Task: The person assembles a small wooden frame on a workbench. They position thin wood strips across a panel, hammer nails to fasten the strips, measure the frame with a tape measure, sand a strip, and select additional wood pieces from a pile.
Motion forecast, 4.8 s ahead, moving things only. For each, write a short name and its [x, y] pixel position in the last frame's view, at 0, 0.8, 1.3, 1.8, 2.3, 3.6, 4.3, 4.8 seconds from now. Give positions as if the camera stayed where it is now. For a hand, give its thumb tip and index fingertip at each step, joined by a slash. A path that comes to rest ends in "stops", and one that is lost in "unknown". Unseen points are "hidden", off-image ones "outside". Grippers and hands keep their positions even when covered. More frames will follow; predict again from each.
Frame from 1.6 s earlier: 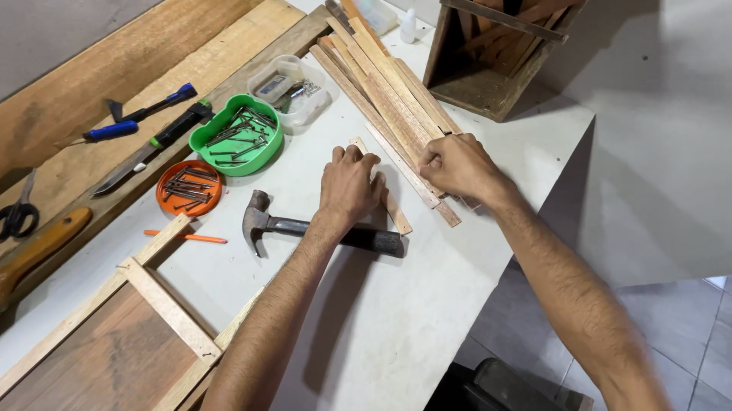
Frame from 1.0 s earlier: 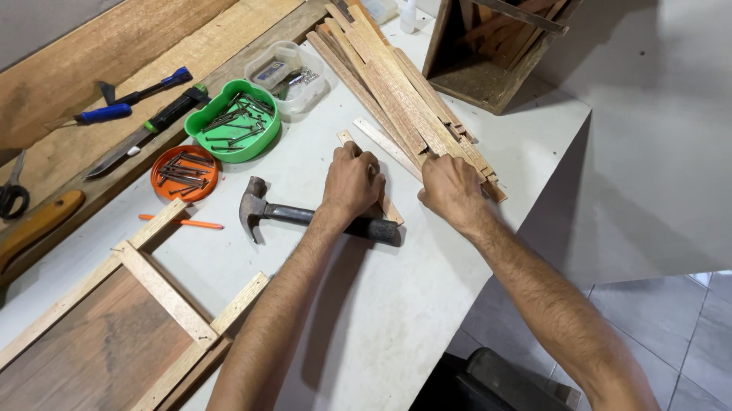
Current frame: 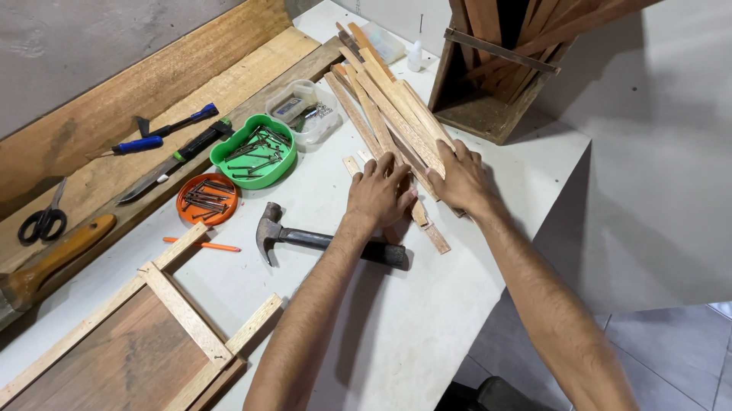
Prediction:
pile of thin wood strips: [395, 123] [392, 137] [398, 135] [396, 137] [390, 133] [337, 196] stops
short pinkish wood strip: hidden [413, 140] [433, 136] [423, 134] [417, 135] [390, 186] stops
left hand: [414, 193]/[406, 165] [399, 186]/[398, 165] [417, 192]/[404, 161] [393, 175]/[393, 161] [386, 179]/[383, 166] [21, 350]/[17, 337] outside outside
right hand: [430, 177]/[446, 141] [420, 190]/[432, 153] [446, 184]/[456, 158] [415, 183]/[420, 171] [426, 183]/[427, 178] [120, 401]/[97, 351] outside outside

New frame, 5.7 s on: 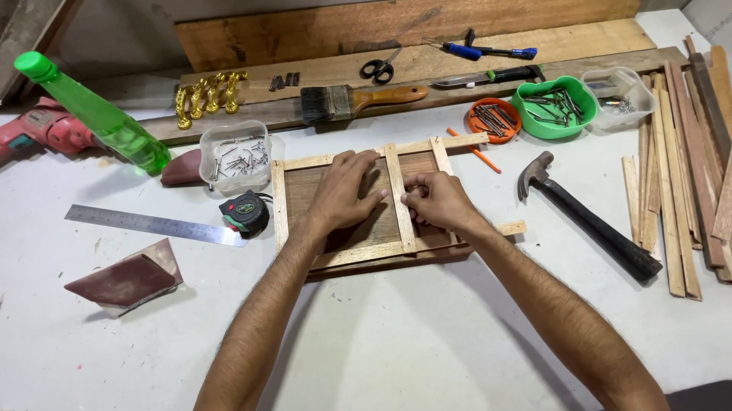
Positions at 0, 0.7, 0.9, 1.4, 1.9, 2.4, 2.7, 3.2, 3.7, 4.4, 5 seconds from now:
green and black tape measure: [245, 213] [245, 213] [245, 213] [245, 213] [245, 213] [245, 213] [245, 213] [206, 219] [239, 193] [445, 143] [486, 136]
left hand: [385, 194]/[374, 153] [384, 209]/[375, 166] [386, 208]/[377, 164] [389, 208]/[384, 168] [390, 208]/[385, 168] [317, 199]/[304, 151] [215, 230]/[187, 179] [182, 238]/[160, 206] [199, 189]/[204, 178] [421, 142]/[407, 148] [401, 146]/[395, 143]
right hand: [401, 198]/[400, 190] [398, 201]/[400, 183] [398, 199]/[401, 179] [399, 199]/[401, 177] [400, 198]/[402, 178] [349, 182]/[357, 152] [262, 225]/[249, 183] [223, 240]/[192, 203] [230, 232]/[195, 180] [435, 154]/[422, 134] [479, 145]/[472, 127]

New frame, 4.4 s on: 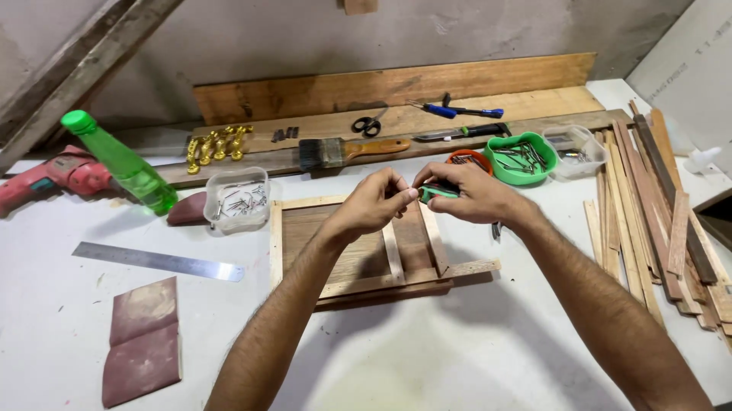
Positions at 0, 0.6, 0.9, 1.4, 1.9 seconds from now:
green and black tape measure: [440, 192] [479, 186] [478, 188] [495, 197] [508, 261]
left hand: [417, 192]/[405, 196] [400, 194]/[395, 191] [399, 198]/[394, 195] [405, 209]/[400, 205] [415, 277]/[408, 270]
right hand: [430, 202]/[418, 185] [472, 194]/[465, 178] [471, 197]/[463, 180] [489, 209]/[477, 187] [503, 275]/[490, 258]

